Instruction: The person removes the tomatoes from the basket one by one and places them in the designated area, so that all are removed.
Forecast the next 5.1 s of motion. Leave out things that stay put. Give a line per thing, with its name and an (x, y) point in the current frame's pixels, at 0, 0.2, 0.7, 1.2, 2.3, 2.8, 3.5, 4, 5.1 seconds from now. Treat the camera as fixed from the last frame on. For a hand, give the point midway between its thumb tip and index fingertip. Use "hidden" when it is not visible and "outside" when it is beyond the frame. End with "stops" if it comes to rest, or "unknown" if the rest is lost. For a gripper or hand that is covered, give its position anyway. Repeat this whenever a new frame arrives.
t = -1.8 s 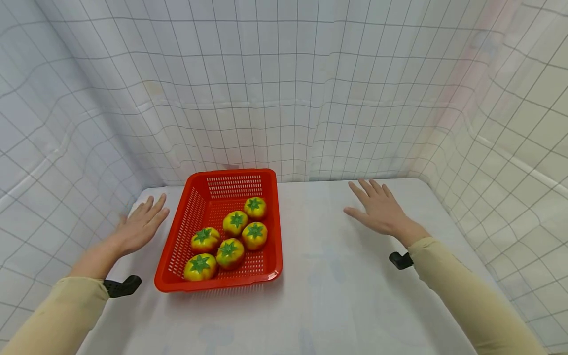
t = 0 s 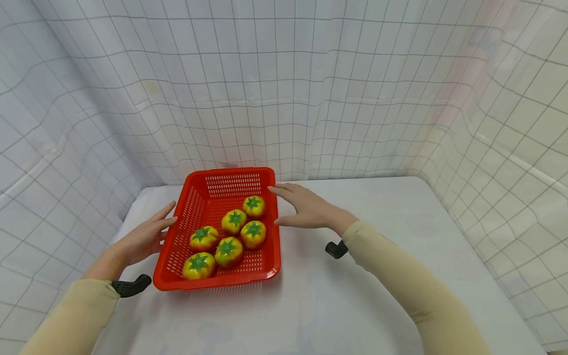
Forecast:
yellow-red tomato with green top: (253, 235) (253, 235) (253, 235) (253, 235) (253, 235) (252, 237) (252, 235) (249, 215) (304, 182)
right hand: (263, 205) (252, 212) (243, 220) (241, 225) (239, 237) (240, 239) (238, 237) (240, 216) (293, 181)

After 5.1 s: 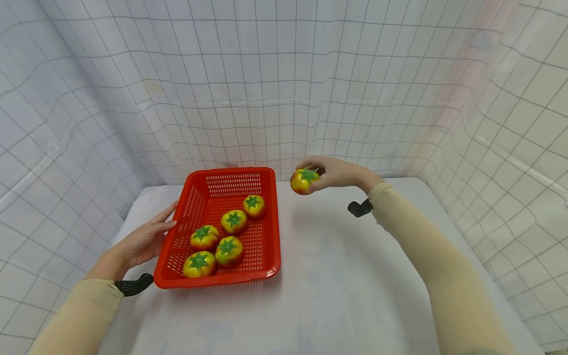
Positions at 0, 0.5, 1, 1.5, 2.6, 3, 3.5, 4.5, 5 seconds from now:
yellow-red tomato with green top: (304, 181) (323, 191) (333, 202) (340, 210) stops
right hand: (293, 181) (312, 191) (322, 202) (327, 208) (330, 210) (330, 210) (333, 212) (346, 192) (325, 188)

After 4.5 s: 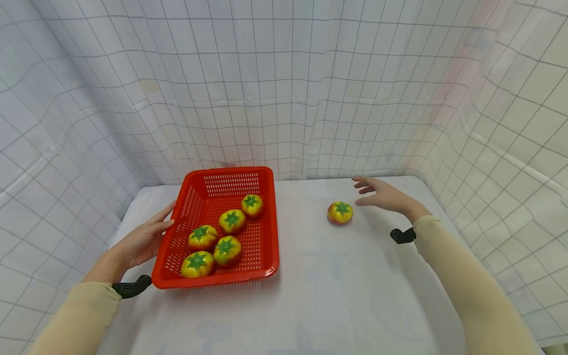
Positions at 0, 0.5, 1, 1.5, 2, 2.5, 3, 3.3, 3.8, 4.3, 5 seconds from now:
right hand: (344, 191) (323, 187) (293, 199) (258, 214) (232, 225) (217, 235) (213, 239) (213, 243) (215, 249) (217, 253) (217, 255)

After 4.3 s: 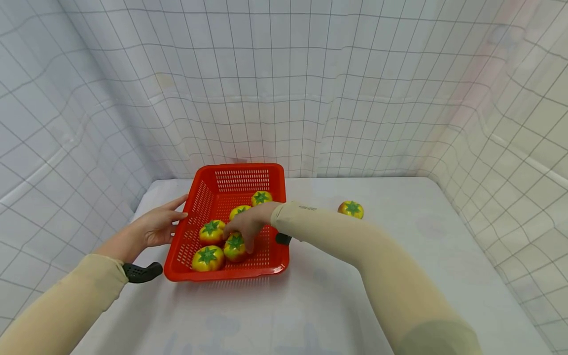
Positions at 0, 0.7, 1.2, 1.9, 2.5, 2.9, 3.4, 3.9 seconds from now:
yellow-red tomato with green top: (236, 248) (236, 250) (239, 253) (239, 245) (253, 221) (272, 207) (292, 196) (310, 191)
right hand: (226, 247) (227, 249) (231, 254) (232, 245) (247, 221) (265, 207) (284, 197) (301, 191)

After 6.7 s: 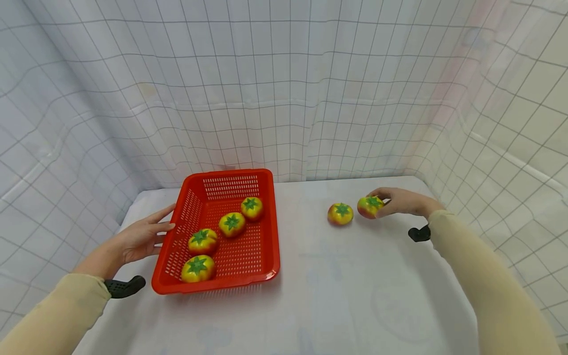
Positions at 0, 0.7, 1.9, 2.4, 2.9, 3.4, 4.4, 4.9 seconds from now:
right hand: (362, 207) (363, 211) (364, 213) (362, 213) (362, 212) (364, 212) (374, 193) (356, 191)

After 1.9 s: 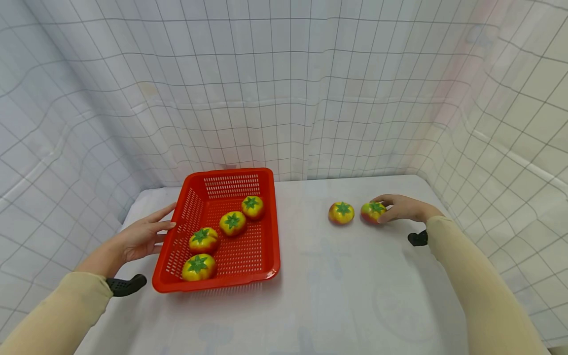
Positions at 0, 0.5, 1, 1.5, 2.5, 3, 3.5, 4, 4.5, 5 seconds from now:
right hand: (365, 212) (363, 212) (363, 212) (365, 211) (375, 193) (357, 190) (340, 189) (319, 191) (275, 198) (228, 209)

